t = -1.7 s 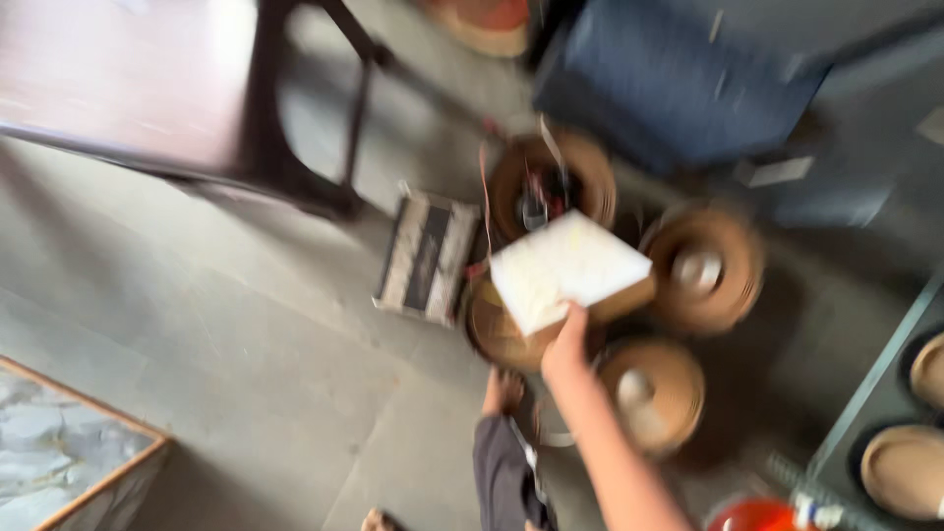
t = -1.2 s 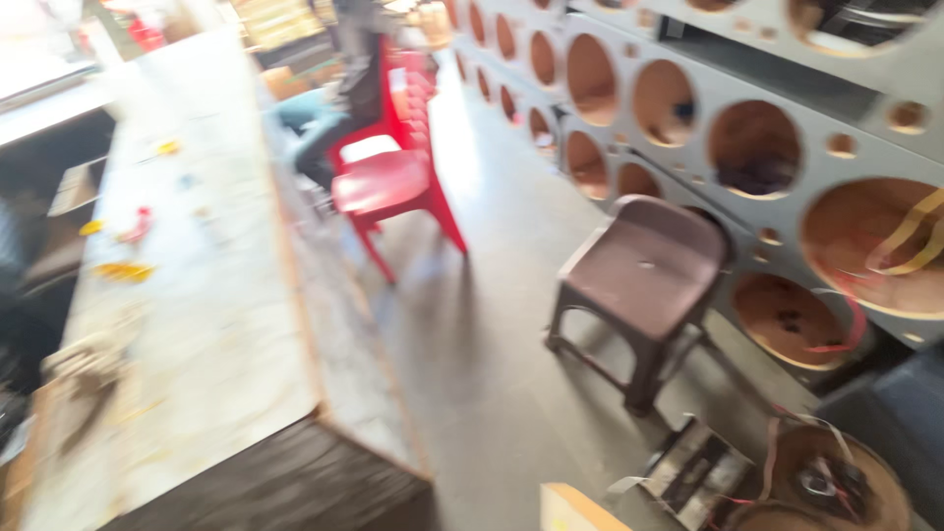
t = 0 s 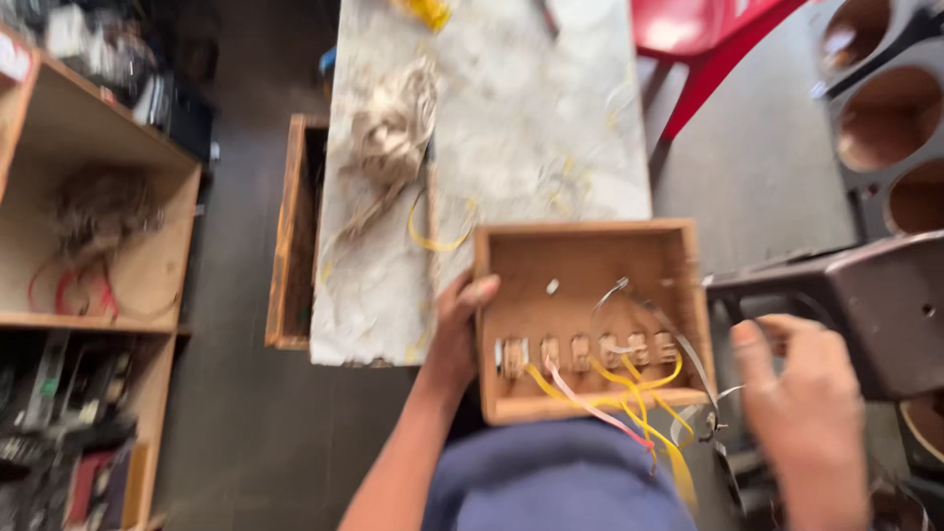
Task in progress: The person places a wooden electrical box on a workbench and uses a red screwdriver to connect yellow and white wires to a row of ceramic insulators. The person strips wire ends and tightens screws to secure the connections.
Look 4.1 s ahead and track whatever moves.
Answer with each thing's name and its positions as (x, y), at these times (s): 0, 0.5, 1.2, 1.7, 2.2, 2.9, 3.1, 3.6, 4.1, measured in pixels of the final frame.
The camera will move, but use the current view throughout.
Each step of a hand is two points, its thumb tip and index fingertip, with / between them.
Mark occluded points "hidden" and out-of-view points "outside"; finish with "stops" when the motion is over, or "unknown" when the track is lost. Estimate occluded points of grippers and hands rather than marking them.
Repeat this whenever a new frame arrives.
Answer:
wooden switch box with white front: (590, 319) (601, 314) (566, 275) (578, 225) (564, 244) (560, 246) (567, 232) (563, 247) (558, 268)
left hand: (488, 286)/(508, 262) (524, 281)/(524, 274) (486, 262)/(481, 248) (471, 224)/(478, 212) (459, 247)/(472, 240) (455, 234)/(462, 234) (462, 222)/(471, 221) (487, 245)/(486, 239) (486, 262)/(480, 261)
right hand: (734, 328)/(752, 319) (707, 290)/(687, 301) (688, 238)/(659, 249) (727, 203)/(700, 209) (699, 231)/(649, 226) (689, 235)/(645, 231) (688, 226)/(644, 221) (674, 248)/(637, 251) (664, 267)/(635, 274)

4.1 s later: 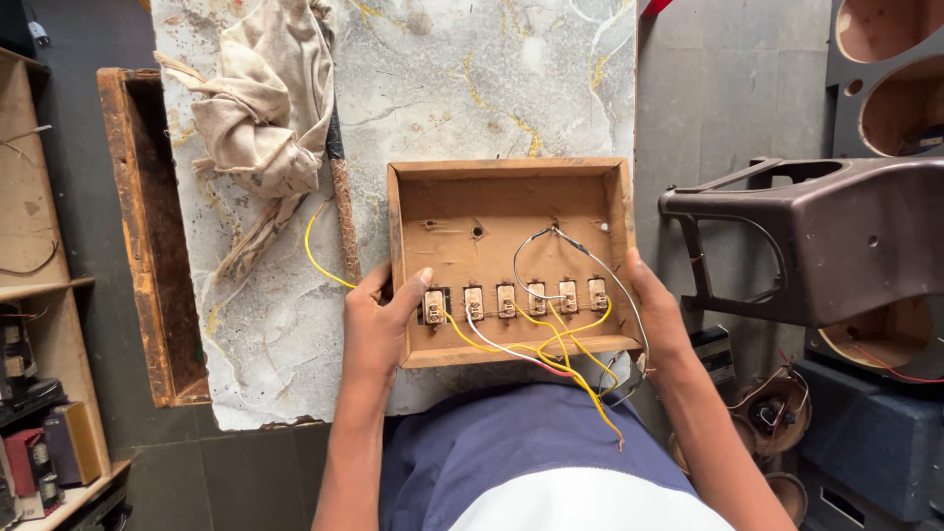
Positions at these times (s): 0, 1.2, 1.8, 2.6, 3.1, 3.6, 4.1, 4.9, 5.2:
red-handled screwdriver: hidden hidden hidden outside outside (413, 223) (573, 378) (598, 432) (575, 433)
short piece of yellow wire: (316, 264) (410, 368) (441, 446) (371, 251) (357, 260) (347, 268) (361, 369) (544, 504) (522, 497)
left hand: (427, 275)/(421, 260) (395, 334)/(383, 311) (463, 436)/(437, 410) (375, 267)/(377, 263) (375, 139)/(365, 127) (380, 233)/(381, 216) (400, 322)/(407, 308) (550, 471)/(565, 441) (528, 461)/(546, 435)
right hand: (636, 257)/(601, 253) (562, 310)/(549, 295) (490, 405)/(487, 392) (385, 222)/(388, 227) outside (421, 237)/(423, 193) (578, 421)/(589, 387) (618, 459)/(608, 443) (599, 462)/(588, 446)

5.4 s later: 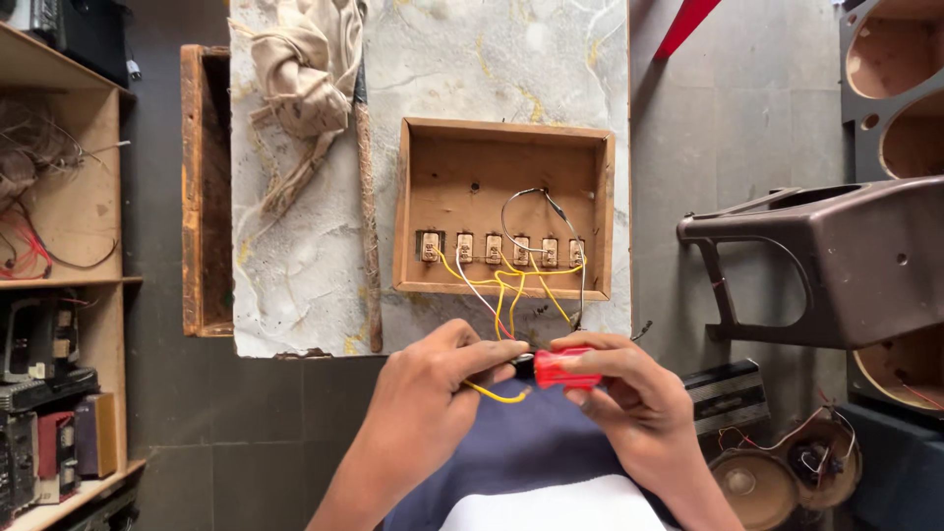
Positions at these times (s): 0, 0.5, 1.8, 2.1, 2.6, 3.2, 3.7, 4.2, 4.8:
red-handled screwdriver: (556, 367) (545, 374) (690, 273) (593, 252) (589, 258) (561, 260) (582, 257) stops
short piece of yellow wire: (487, 392) (495, 405) (494, 360) (507, 273) hidden hidden hidden hidden hidden
left hand: (491, 380)/(525, 348) (519, 387)/(510, 367) (464, 374)/(477, 353) (475, 281)/(493, 252) (517, 272)/(535, 255) (500, 254)/(502, 247) (532, 255)/(519, 240) (514, 273)/(527, 254) (530, 276)/(527, 265)
right hand: (572, 399)/(566, 367) (566, 386)/(554, 351) (676, 273)/(736, 252) (583, 257)/(602, 226) (578, 262)/(599, 234) (574, 282)/(553, 257) (575, 261)/(588, 228) (572, 261)/(585, 233) (579, 257)/(592, 236)

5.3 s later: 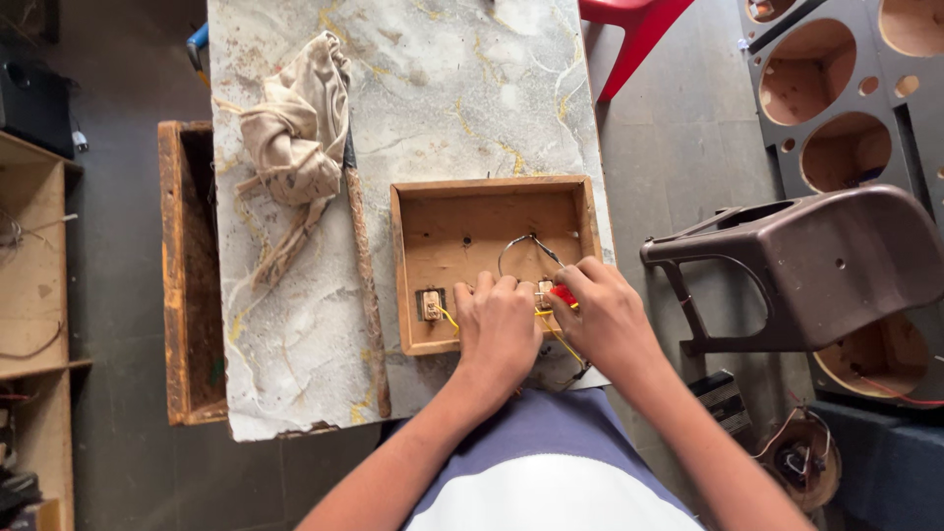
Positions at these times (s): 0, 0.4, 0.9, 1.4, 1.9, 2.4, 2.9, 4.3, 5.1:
red-handled screwdriver: (561, 295) (551, 306) (572, 294) (574, 291) (570, 295) (586, 312) (609, 331) (595, 307) (575, 294)
short piece of yellow wire: hidden hidden (526, 378) (526, 346) (529, 345) (557, 361) (571, 373) hidden (528, 321)
left hand: (523, 314)/(525, 302) (524, 318)/(526, 307) (533, 309)/(535, 302) (532, 308)/(550, 292) (535, 308)/(548, 290) (545, 314)/(551, 303) (557, 334)/(562, 315) (526, 320)/(525, 316) (508, 328)/(529, 298)
right hand: (553, 297)/(563, 286) (562, 319)/(559, 296) (573, 303)/(575, 275) (584, 297)/(577, 274) (572, 310)/(567, 279) (579, 327)/(584, 300) (596, 340)/(601, 325) (594, 308)/(619, 291) (567, 298)/(589, 278)

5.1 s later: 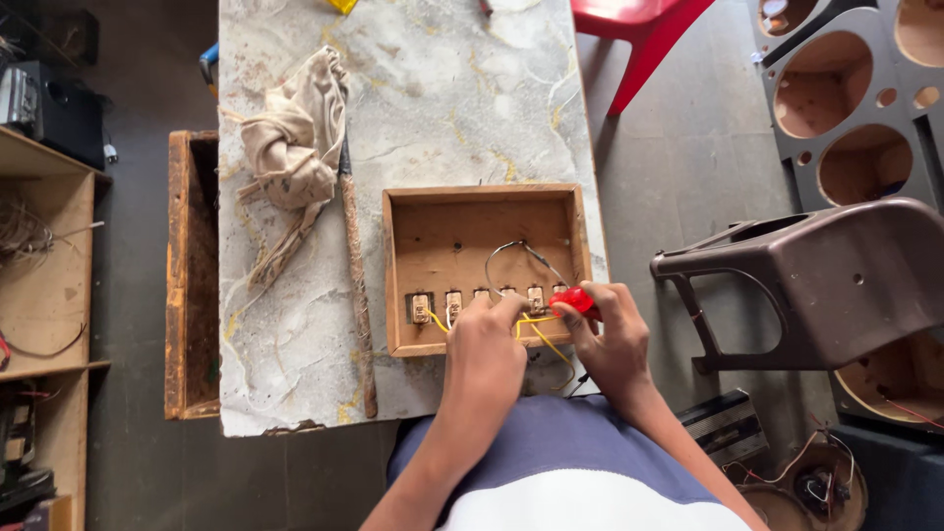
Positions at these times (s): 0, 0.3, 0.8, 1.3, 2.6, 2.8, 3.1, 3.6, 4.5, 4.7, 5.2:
red-handled screwdriver: (568, 301) (558, 299) (563, 301) (548, 302) (563, 295) (563, 294) (556, 297) (560, 299) (572, 303) (565, 298) (555, 294)
short piece of yellow wire: (519, 327) (524, 343) (517, 352) hidden (540, 356) (542, 355) (541, 356) (542, 353) (541, 345) stops
left hand: (499, 333)/(520, 304) (521, 305)/(513, 292) (514, 302)/(519, 299) (518, 313)/(521, 299) (524, 306)/(525, 299) (527, 305)/(527, 300) (529, 306)/(527, 300) (527, 302)/(528, 298) (528, 307)/(544, 295) stops
right hand: (559, 305)/(581, 285) (549, 303)/(564, 280) (566, 310)/(564, 284) (552, 308)/(555, 282) (547, 302)/(574, 272) (545, 304)/(573, 274) (541, 308)/(559, 278) (561, 300)/(564, 275) (550, 302)/(582, 274) (544, 299)/(564, 277) (555, 305)/(553, 271)

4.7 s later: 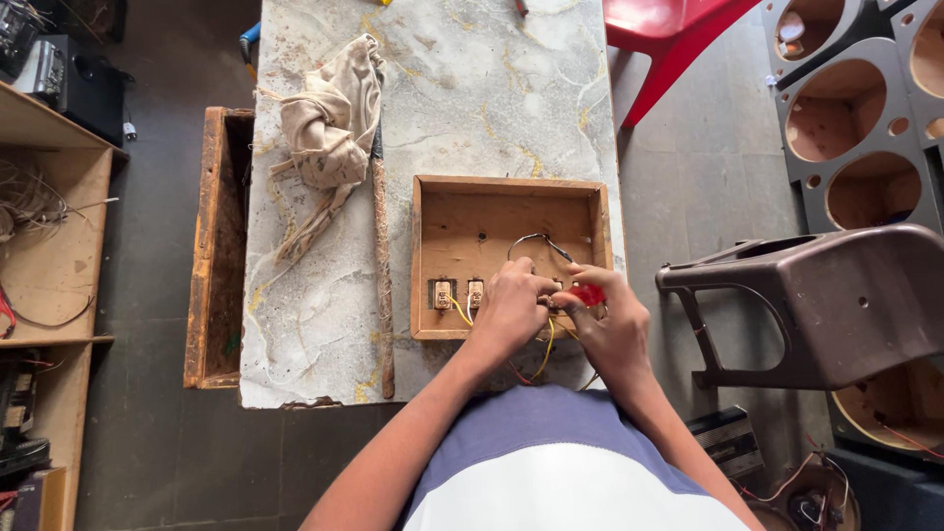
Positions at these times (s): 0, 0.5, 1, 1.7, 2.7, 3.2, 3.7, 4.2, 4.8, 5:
red-handled screwdriver: (583, 295) (573, 290) (579, 294) (579, 288) (583, 290) (572, 297) (586, 295) (631, 346) (638, 346) (645, 365)
short piece of yellow wire: (550, 342) (552, 338) (550, 339) (550, 338) (539, 336) (535, 345) (533, 346) (530, 344) hidden hidden
left hand: (541, 302)/(559, 290) (543, 300)/(560, 290) (541, 301)/(559, 291) (545, 300)/(559, 292) (534, 292)/(537, 285) (526, 305)/(533, 296) (522, 306)/(535, 296) (538, 314)/(541, 302) (565, 343)/(574, 327) (553, 345)/(576, 326)
right hand: (561, 295)/(582, 274) (572, 301)/(573, 268) (577, 300)/(585, 273) (581, 299)/(587, 269) (583, 298)/(591, 267) (571, 305)/(579, 275) (585, 302)/(596, 277) (636, 310)/(627, 306) (594, 335)/(593, 323) (605, 352)/(605, 348)

